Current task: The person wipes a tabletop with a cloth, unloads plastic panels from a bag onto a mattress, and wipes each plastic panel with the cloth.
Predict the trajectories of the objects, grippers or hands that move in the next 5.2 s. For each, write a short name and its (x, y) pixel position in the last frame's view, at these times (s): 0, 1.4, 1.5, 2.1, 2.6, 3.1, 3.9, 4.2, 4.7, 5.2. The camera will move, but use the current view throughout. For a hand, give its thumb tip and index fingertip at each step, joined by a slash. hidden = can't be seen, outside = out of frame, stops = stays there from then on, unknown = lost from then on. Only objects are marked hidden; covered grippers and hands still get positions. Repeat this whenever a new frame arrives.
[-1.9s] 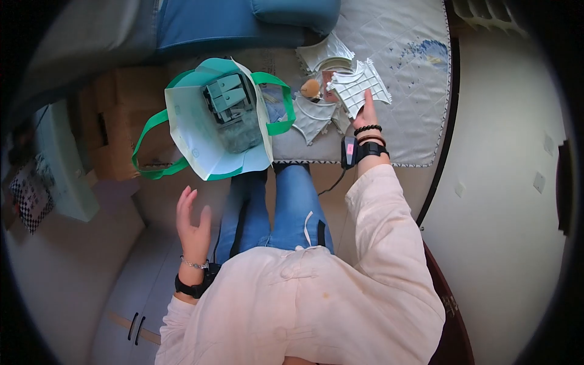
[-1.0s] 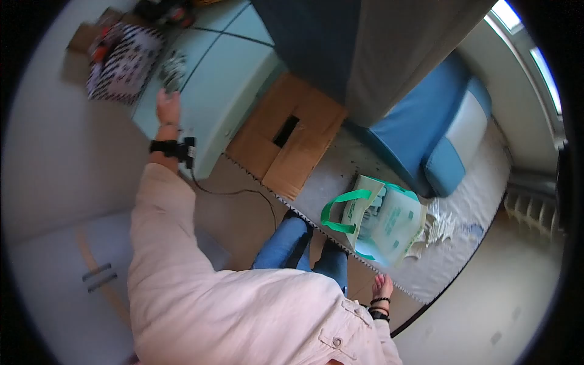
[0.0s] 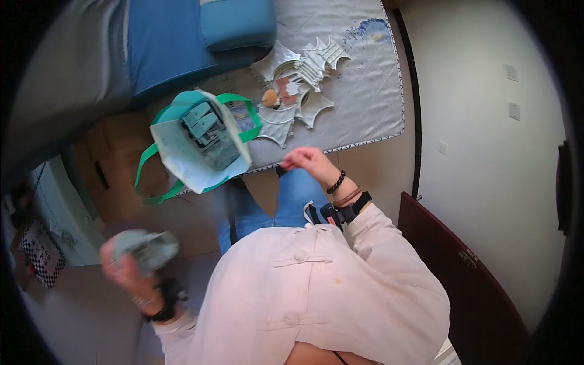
green cloth: (146, 250) (345, 94) (334, 97) (345, 121) (362, 116) (362, 108) stops
white plastic panel: hidden (367, 109) (340, 121) (316, 114) (311, 113) (335, 111) (381, 82) (353, 92) (361, 86) (333, 113)
white plastic panel: hidden hidden hidden hidden hidden (327, 53) (363, 80) (357, 103) (345, 103) (333, 113)
left hand: (124, 255)/(124, 239) (347, 119)/(348, 107) (342, 123)/(346, 111) (305, 110)/(312, 107) (299, 120)/(302, 113) (337, 89)/(328, 87) (352, 76)/(348, 77) (349, 97)/(344, 95) (316, 83)/(310, 85) (334, 109)/(329, 114)
right hand: (292, 154)/(283, 157) (350, 97)/(355, 88) (342, 95)/(341, 89) (334, 129)/(333, 118) (372, 106)/(374, 107) (346, 120)/(348, 119) (384, 94)/(385, 85) (369, 94)/(358, 96) (363, 103)/(356, 99) (341, 114)/(340, 103)

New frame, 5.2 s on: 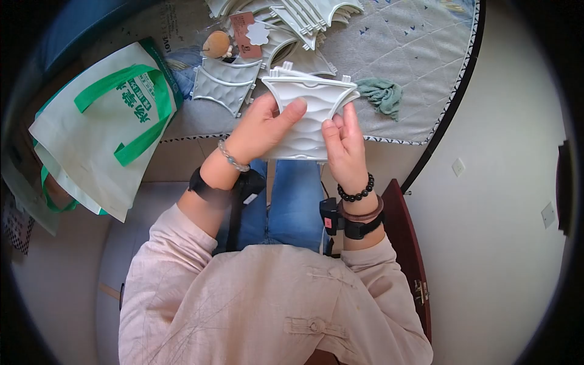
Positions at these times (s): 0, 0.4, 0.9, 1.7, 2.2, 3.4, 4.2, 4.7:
green cloth: (381, 95) (381, 95) (367, 98) (298, 144) (381, 60) (366, 50) (347, 89) (288, 111)
white plastic panel: (310, 114) (296, 125) (288, 121) (276, 112) (268, 126) (284, 102) (284, 111) (284, 92)
white plastic panel: (307, 117) (296, 129) (287, 119) (276, 111) (268, 123) (281, 98) (283, 107) (284, 89)
left hand: (311, 111)/(302, 110) (303, 120)/(320, 117) (245, 79)/(311, 94) (238, 99)/(297, 104) (224, 92)/(281, 95) (279, 94)/(305, 94) (255, 76)/(304, 89) (245, 96)/(295, 100)
right hand: (326, 122)/(336, 93) (314, 121)/(317, 99) (372, 101)/(375, 87) (292, 159)/(289, 134) (373, 71)/(390, 58) (274, 129)/(312, 96) (356, 89)/(355, 72) (296, 137)/(287, 114)

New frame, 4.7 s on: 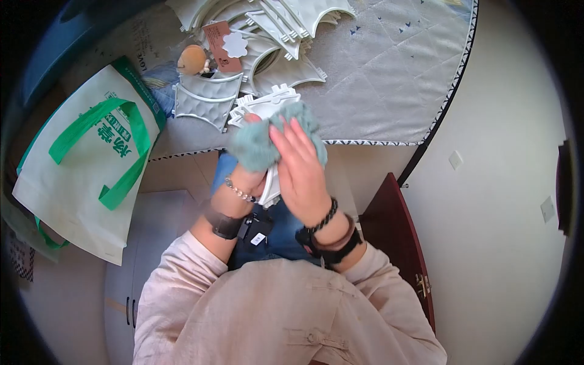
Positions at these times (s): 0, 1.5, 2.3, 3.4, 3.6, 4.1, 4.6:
green cloth: (274, 139) (390, 65) (390, 65) (389, 78) (372, 99) (246, 139) (218, 115)
white plastic panel: (269, 108) (312, 143) (356, 115) (357, 120) stops
white plastic panel: (269, 108) (313, 143) (356, 115) hidden hidden (356, 113) (356, 113)
white plastic panel: hidden hidden (321, 6) (327, 69) (307, 85) (283, 91) (279, 98)
left hand: (227, 118)/(282, 118) (316, 152)/(310, 123) (297, 59)/(281, 46) (318, 102)/(292, 19) (279, 81)/(250, 44) (205, 102)/(261, 76) (209, 128)/(250, 105)
right hand: (285, 164)/(273, 140) (349, 125)/(328, 128) (371, 95)/(362, 101) (386, 80)/(384, 65) (373, 92)/(369, 76) (246, 174)/(249, 128) (236, 157)/(233, 116)

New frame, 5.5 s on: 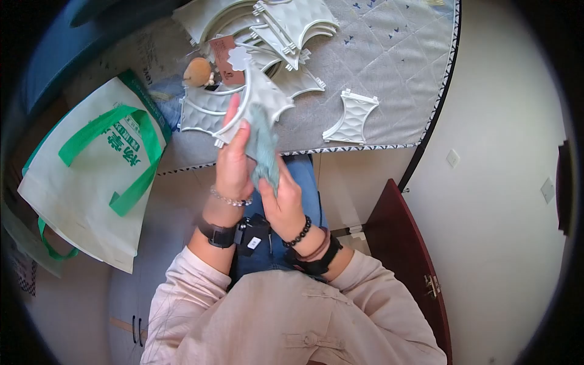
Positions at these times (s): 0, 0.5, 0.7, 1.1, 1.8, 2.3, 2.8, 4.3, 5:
green cloth: (263, 146) (380, 46) stops
white plastic panel: (352, 118) (352, 118) (352, 118) (352, 118) (398, 102) (430, 101) (412, 107) (394, 105) (391, 113)
white plastic panel: (258, 105) (288, 149) (304, 152) (355, 116) (358, 115) (381, 106) (379, 113) (370, 112) (378, 116)
left hand: (248, 123)/(240, 98) (281, 162)/(285, 151) (296, 157)/(298, 144) (321, 124)/(323, 119) (349, 128)/(339, 106) (355, 118)/(346, 97) (365, 111)/(370, 83) (376, 116)/(367, 97) (381, 117)/(373, 102)
right hand: (262, 177)/(267, 153) (300, 157)/(296, 130) (323, 158)/(321, 146) (364, 120)/(363, 120) (361, 121)/(368, 117) (381, 130)/(397, 111) (370, 116)/(384, 106) (396, 125)/(382, 107) (396, 125)/(390, 116)

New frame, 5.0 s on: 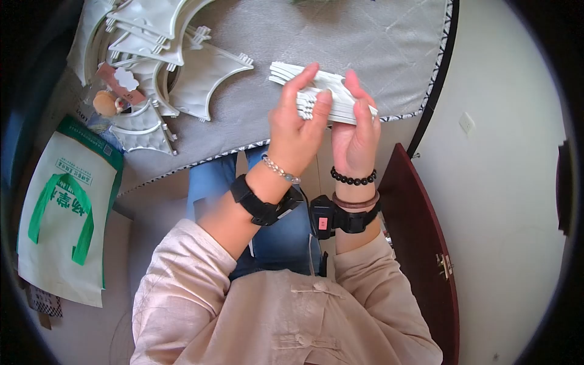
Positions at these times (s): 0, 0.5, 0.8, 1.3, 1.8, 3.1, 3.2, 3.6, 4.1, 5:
green cloth: outside outside outside outside outside (184, 57) (144, 101) (169, 147) outside outside
white plastic panel: (325, 93) (316, 95) (312, 81) (309, 84) (309, 84) (309, 84) (309, 84) (309, 84) (309, 84) hidden
white plastic panel: (325, 93) (317, 95) (312, 81) (309, 84) (309, 84) (309, 84) (309, 84) (309, 84) (309, 84) hidden
white plastic panel: hidden hidden hidden outside outside (81, 204) (59, 179) (45, 185) (77, 269) (292, 81)
left hand: (328, 95)/(316, 71) (297, 70)/(298, 80) (285, 56)/(290, 67) (161, 18)/outside (166, 25)/(134, 2) (139, 182)/(139, 154) (136, 177)/(143, 156) (105, 164)/(119, 137) (157, 174)/(159, 167) (298, 93)/(287, 83)
right hand: (364, 100)/(354, 88) (313, 117)/(322, 93) (313, 86)/(322, 73) (329, 78)/(357, 64) outside (128, 124)/(121, 64) (123, 161)/(95, 128) (156, 198)/(132, 185) (230, 87)/(234, 10) (332, 95)/(338, 95)

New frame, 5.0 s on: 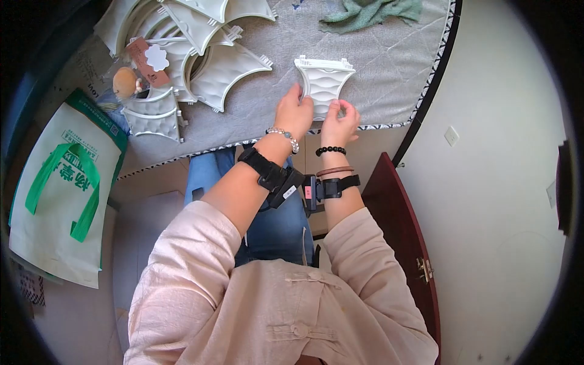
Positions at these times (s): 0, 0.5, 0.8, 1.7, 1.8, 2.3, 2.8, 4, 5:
green cloth: (376, 12) (376, 12) (376, 12) (266, 21) (259, 51) (240, 63) (172, 94) outside outside
white plastic panel: (323, 87) (330, 67) (330, 67) (330, 67) (330, 67) (330, 67) (330, 67) (330, 67) hidden
white plastic panel: (233, 5) (233, 5) (233, 5) (225, 29) (227, 63) (203, 117) (171, 141) (229, 158) (329, 85)
left hand: (307, 97)/(297, 86) (308, 99)/(296, 82) outside (213, 85)/outside (227, 121)/(200, 24) (149, 107)/(178, 75) (117, 121)/(154, 84) (218, 154)/(236, 123) (315, 91)/(306, 79)
right hand: (335, 102)/(339, 102) (337, 101)/(347, 94) (371, 32)/(386, 16) (246, 99)/(222, 60) (255, 91)/(237, 50) (261, 79)/(266, 22) (186, 150)/(150, 131) (255, 156)/(258, 137) (327, 98)/(330, 92)

